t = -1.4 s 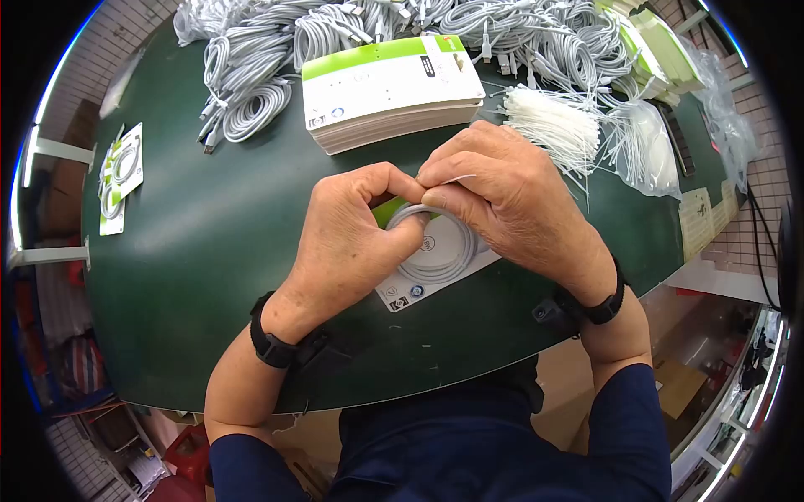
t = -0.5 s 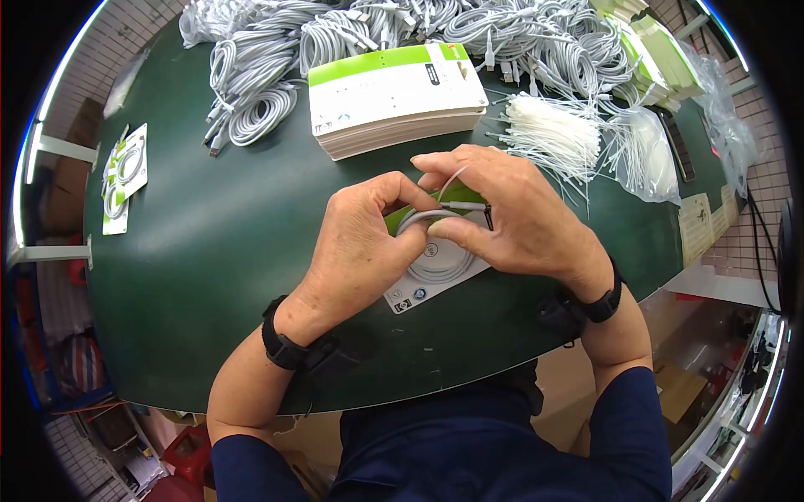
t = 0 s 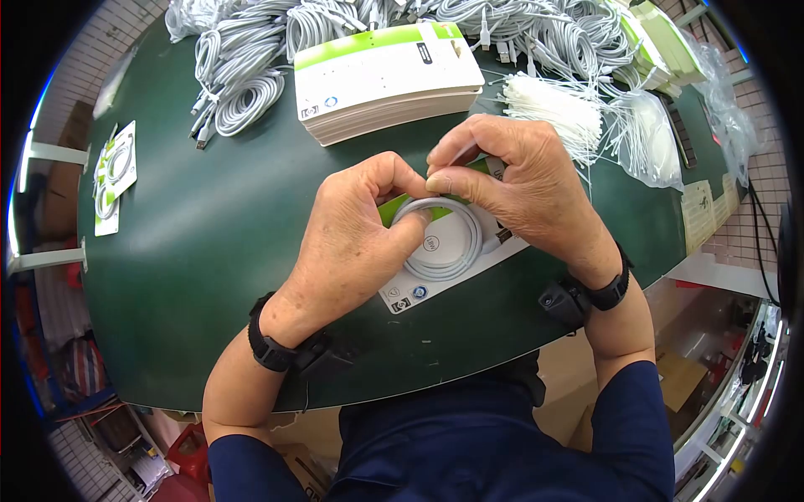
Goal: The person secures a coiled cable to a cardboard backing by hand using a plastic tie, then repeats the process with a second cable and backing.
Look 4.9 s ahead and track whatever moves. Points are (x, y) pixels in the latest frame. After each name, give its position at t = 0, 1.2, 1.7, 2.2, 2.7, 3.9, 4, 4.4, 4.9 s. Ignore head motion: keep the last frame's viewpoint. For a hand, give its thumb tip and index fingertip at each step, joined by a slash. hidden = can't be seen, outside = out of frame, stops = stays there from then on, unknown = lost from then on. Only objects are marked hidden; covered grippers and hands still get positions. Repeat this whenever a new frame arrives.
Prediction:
coiled white USB cable: (437, 238) (443, 248) (448, 248) (445, 247) (449, 251) (433, 234) stops
white plastic zip tie: (460, 156) (453, 163) (460, 163) (465, 156) (456, 157) (444, 177) (440, 172) (433, 162) (433, 177)
left hand: (421, 216)/(424, 200) (434, 225)/(433, 212) (437, 226)/(441, 206) (436, 226)/(442, 206) (439, 230)/(453, 205) (427, 209)/(421, 195) (422, 207)/(419, 194) (420, 209)/(417, 197) (418, 213)/(420, 202)
right hand: (435, 179)/(444, 164) (434, 182)/(455, 172) (436, 177)/(455, 169) (430, 177)/(456, 166) (427, 178)/(447, 164) (469, 242)/(440, 225) (465, 226)/(438, 200) (464, 217)/(445, 195) (465, 209)/(439, 183)

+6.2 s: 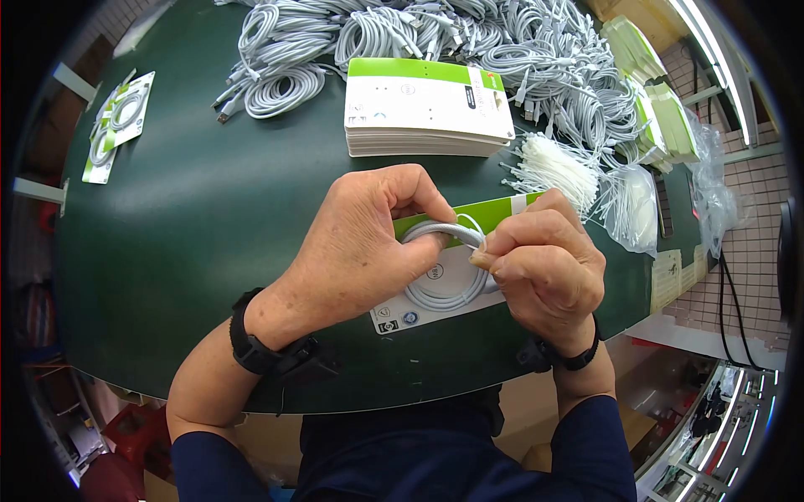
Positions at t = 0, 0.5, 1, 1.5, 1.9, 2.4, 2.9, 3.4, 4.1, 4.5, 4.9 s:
green and white cardboard backing card: (461, 264) (459, 269) (457, 266) (443, 271) (446, 274) (441, 277) (495, 261) (496, 274) (494, 242) (498, 242) (496, 234)
coiled white USB cable: (442, 266) (444, 269) (442, 267) (437, 269) (438, 267) (435, 269) (450, 277) (454, 286) (456, 247) (467, 245) (468, 237)
white plastic zip tie: (471, 221) (470, 222) (468, 216) (458, 226) (462, 229) (456, 235) (449, 242) (457, 256) (478, 211) (468, 209) (464, 207)
left hand: (433, 241)/(440, 229) (440, 246)/(442, 232) (437, 245)/(439, 231) (441, 245)/(439, 231) (432, 246)/(437, 229) (436, 236)/(449, 220) (425, 247)/(457, 228) (434, 257)/(465, 239) (427, 236)/(452, 224) (435, 237)/(447, 235) (441, 235)/(437, 234)
right hand: (478, 262)/(494, 267) (473, 260)/(462, 245) (470, 253)/(469, 235) (460, 265)/(443, 246) (469, 265)/(461, 253) (456, 258)/(451, 233) (500, 222)/(484, 187) (505, 269)/(463, 244) (497, 207)/(490, 211) (490, 205)/(484, 212) (488, 209)/(484, 217)

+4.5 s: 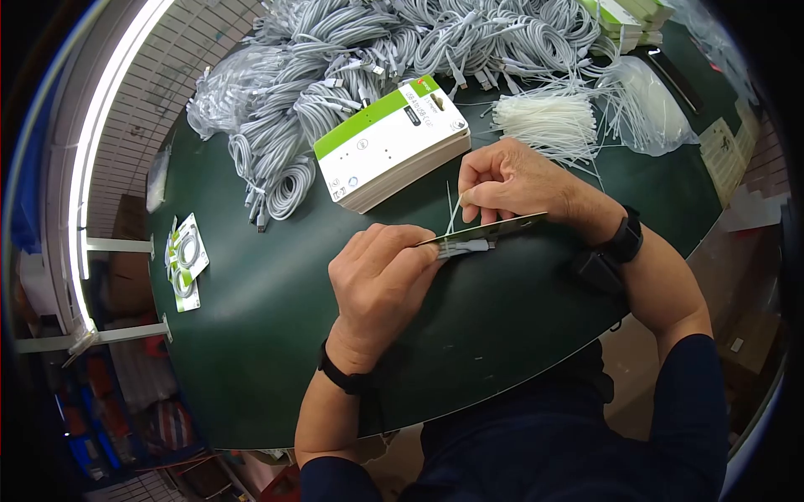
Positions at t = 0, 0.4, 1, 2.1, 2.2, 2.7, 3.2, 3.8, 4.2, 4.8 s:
green and white cardboard backing card: (485, 232) (481, 226) (482, 226) (484, 229) (489, 226) (503, 234) (502, 237) (454, 189) (401, 167) (446, 188)
coiled white USB cable: (457, 248) (456, 241) (462, 242) (453, 245) (464, 239) (482, 248) (479, 250) (434, 234) (407, 206) (444, 227)
left hand: (432, 253)/(428, 253) (437, 249)/(422, 255) (434, 247)/(435, 244) (458, 253)/(448, 222) (462, 250)/(453, 221) (469, 260)/(460, 246) (469, 267)/(464, 248) (410, 216)/(405, 196) (377, 195)/(373, 178) (420, 204)/(400, 173)
right hand: (472, 199)/(471, 208) (478, 202)/(479, 210) (467, 204)/(465, 210) (459, 210)/(464, 210) (459, 212)/(465, 212) (456, 209)/(456, 212) (454, 189)/(457, 188) (466, 225)/(444, 203) (472, 151)/(444, 131) (434, 170)/(424, 153)

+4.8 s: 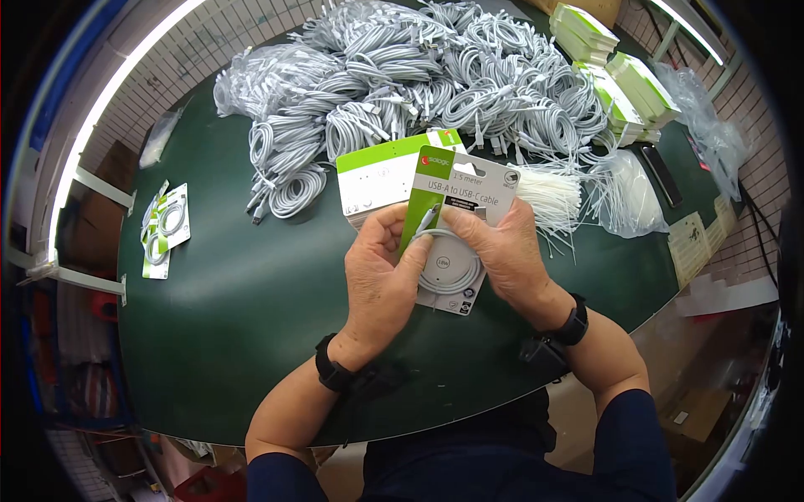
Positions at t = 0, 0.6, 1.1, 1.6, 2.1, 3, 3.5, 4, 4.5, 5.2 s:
green and white cardboard backing card: (455, 228) (460, 227) (471, 217) (449, 263) (434, 233) (441, 232) (441, 223) (418, 232) (412, 226) (465, 282)
coiled white USB cable: (445, 261) (452, 265) (463, 247) (424, 272) (432, 227) (429, 238) (427, 243) (420, 235) (416, 233) (471, 291)
left hand: (429, 237)/(418, 207) (439, 212)/(426, 205) (451, 248)/(440, 215) (414, 264)/(421, 213) (419, 226)/(381, 176) (434, 244)/(426, 216) (433, 240)/(431, 217) (405, 237)/(398, 208) (405, 235)/(400, 211) (447, 293)/(454, 276)
right hand: (450, 211)/(443, 195) (456, 213)/(466, 190) (479, 186)/(487, 167) (479, 235)/(482, 159) (457, 234)/(454, 186) (458, 229)/(451, 215) (454, 246)/(433, 232) (503, 198)/(498, 189) (510, 216)/(518, 213) (513, 187)/(517, 185)

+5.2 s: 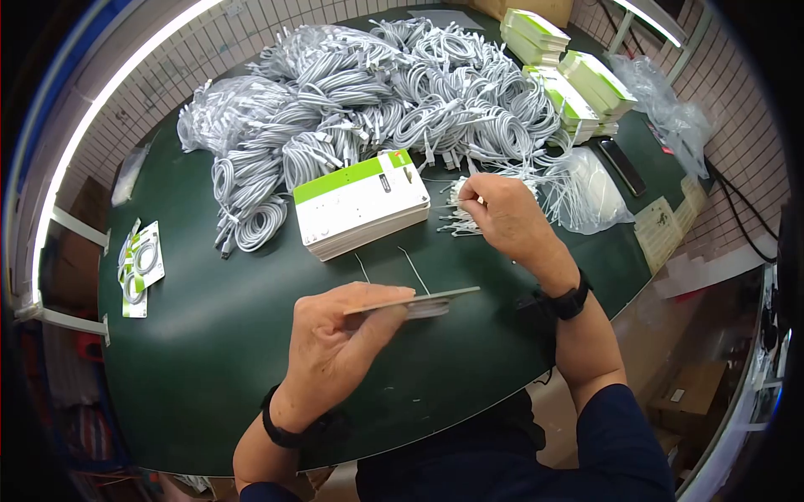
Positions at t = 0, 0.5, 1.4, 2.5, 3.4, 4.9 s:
green and white cardboard backing card: (417, 300) (364, 263) (350, 250) (447, 334) (388, 292) (378, 274)
coiled white USB cable: (425, 309) hidden hidden hidden (387, 292) (384, 282)
white plastic zip tie: (415, 270) (344, 202) hidden (377, 274) hidden hidden
white plastic zip tie: (479, 201) (454, 197) (446, 288) (455, 283) (392, 303) (397, 321)
left hand: (401, 313)/(406, 295) (381, 307)/(355, 274) (380, 288)/(351, 281) (430, 329)/(429, 315) (360, 260)/(363, 245) (366, 281)/(358, 240)
right hand: (465, 201)/(468, 198) (453, 206)/(456, 201) (436, 304)/(439, 287) (444, 315)/(436, 304) (414, 296)/(392, 285) (399, 340)/(409, 338)

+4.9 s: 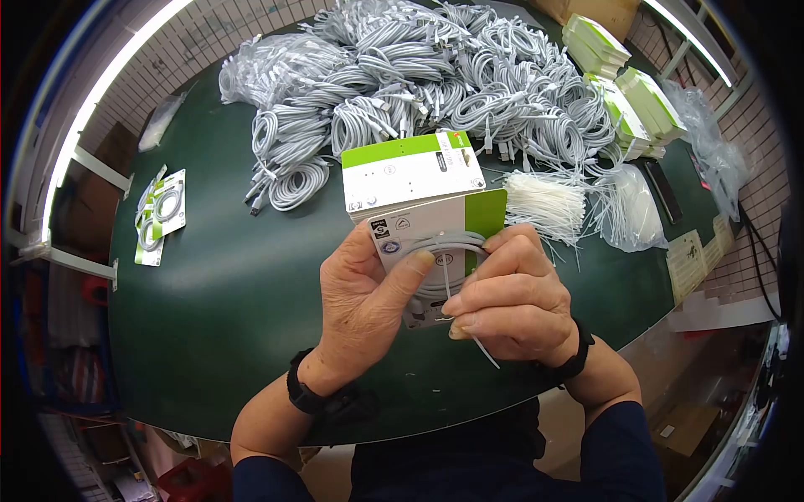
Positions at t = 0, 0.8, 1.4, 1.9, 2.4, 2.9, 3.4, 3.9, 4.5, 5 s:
green and white cardboard backing card: (437, 254) (439, 261) (444, 268) (447, 273) (448, 275) (447, 275) (447, 276) (444, 278) (470, 293) (474, 298)
coiled white USB cable: (442, 264) (441, 267) (444, 273) (446, 278) (447, 279) (446, 281) (442, 285) (448, 282) (470, 302) (471, 305)
white plastic zip tie: (452, 307) (456, 305) (477, 224) (467, 266) (468, 278) (464, 279) (455, 270) (459, 273) (481, 302) (478, 304)
right hand: (449, 328)/(465, 328) (450, 308)/(471, 308) (470, 243)/(472, 231) (476, 294)/(468, 285) (475, 275)/(480, 275) (470, 274)/(472, 271) (469, 268)/(464, 260) (475, 265)/(482, 247) (486, 257)/(473, 258) (473, 264)/(473, 266)

